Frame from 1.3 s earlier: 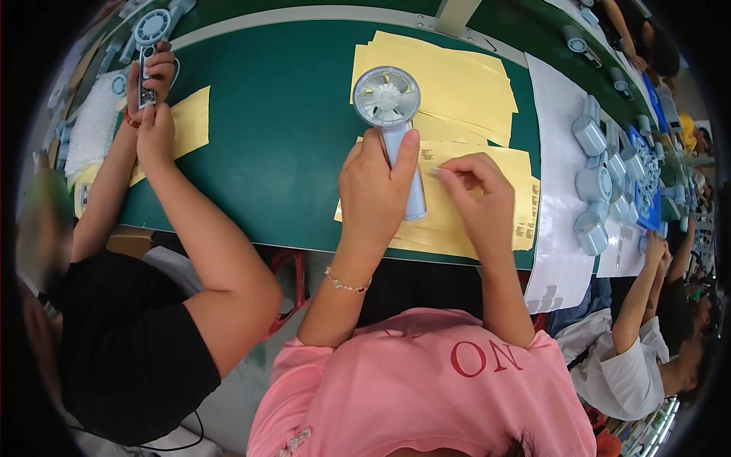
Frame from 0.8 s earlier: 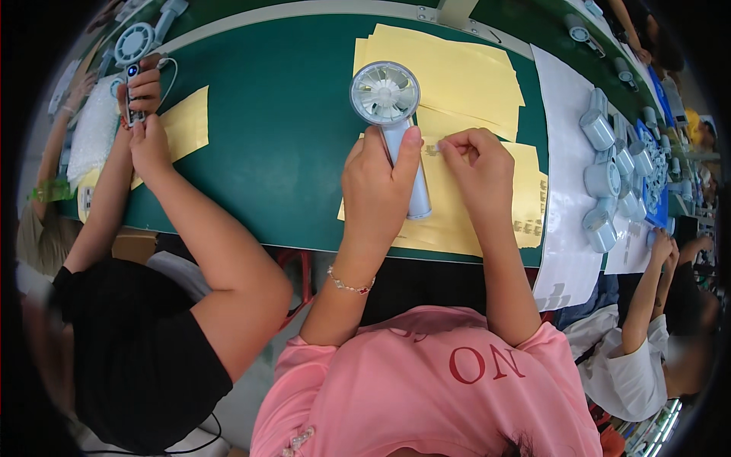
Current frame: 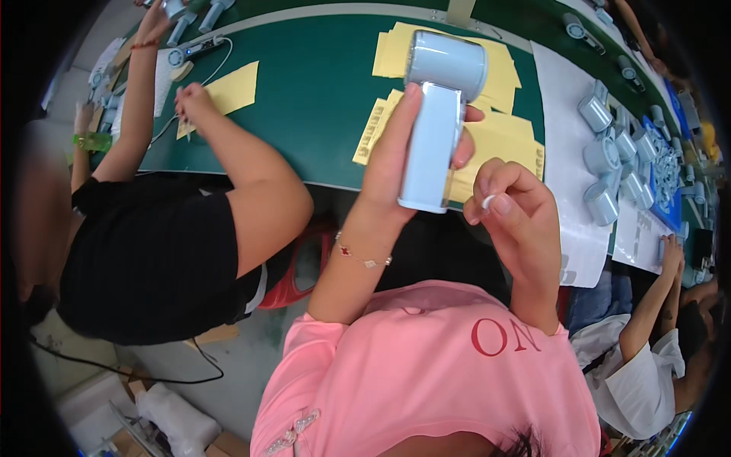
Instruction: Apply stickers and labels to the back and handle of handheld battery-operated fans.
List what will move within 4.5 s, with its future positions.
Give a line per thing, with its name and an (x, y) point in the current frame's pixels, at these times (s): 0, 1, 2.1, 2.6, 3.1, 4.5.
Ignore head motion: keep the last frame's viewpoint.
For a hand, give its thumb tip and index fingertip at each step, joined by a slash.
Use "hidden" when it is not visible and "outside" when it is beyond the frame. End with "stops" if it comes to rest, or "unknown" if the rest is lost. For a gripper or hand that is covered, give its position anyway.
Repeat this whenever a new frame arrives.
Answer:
light blue handheld fan: (439, 114) hidden (436, 138) (331, 56) (338, 70) hidden
light blue handheld fan: hidden hidden hidden (624, 58) (568, 50) (392, 88)
small clear printed label: (480, 206) (457, 234) hidden hidden hidden hidden
right hand: (493, 195)/(490, 189) (474, 226)/(481, 223) (439, 220)/(535, 124) (594, 70)/(621, 71) (572, 71)/(616, 29) (433, 118)/(439, 117)

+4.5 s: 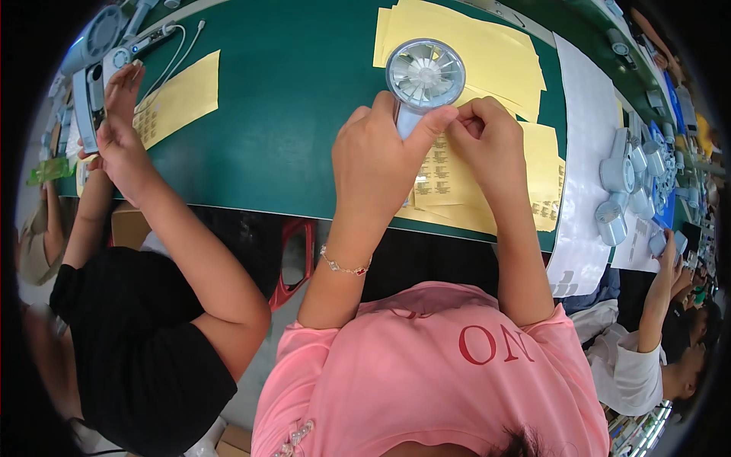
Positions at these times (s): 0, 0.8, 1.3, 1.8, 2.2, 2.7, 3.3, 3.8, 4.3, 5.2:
light blue handheld fan: (418, 101) (455, 152) (486, 183) (479, 194) (467, 219) (386, 167) (418, 113) (507, 194) (561, 233) (522, 213)
small clear printed label: hidden (474, 249) (470, 264) (462, 273) (439, 290) hidden hidden hidden (536, 262) hidden
left hand: (457, 113)/(403, 125) (383, 79)/(475, 110) (427, 103)/(504, 149) (420, 115)/(496, 144) (372, 128)/(497, 169) (335, 121)/(404, 129) (431, 108)/(401, 119) (458, 157)/(476, 140) (539, 166)/(565, 213) (522, 178)/(530, 176)
right hand: (450, 123)/(456, 122) (497, 244)/(496, 235) (495, 259)/(495, 252) (485, 271)/(489, 260) (507, 274)/(515, 271) (519, 152)/(528, 130) (450, 137)/(457, 122) (566, 277)/(574, 268) (556, 261)/(569, 249) (522, 307)/(528, 304)

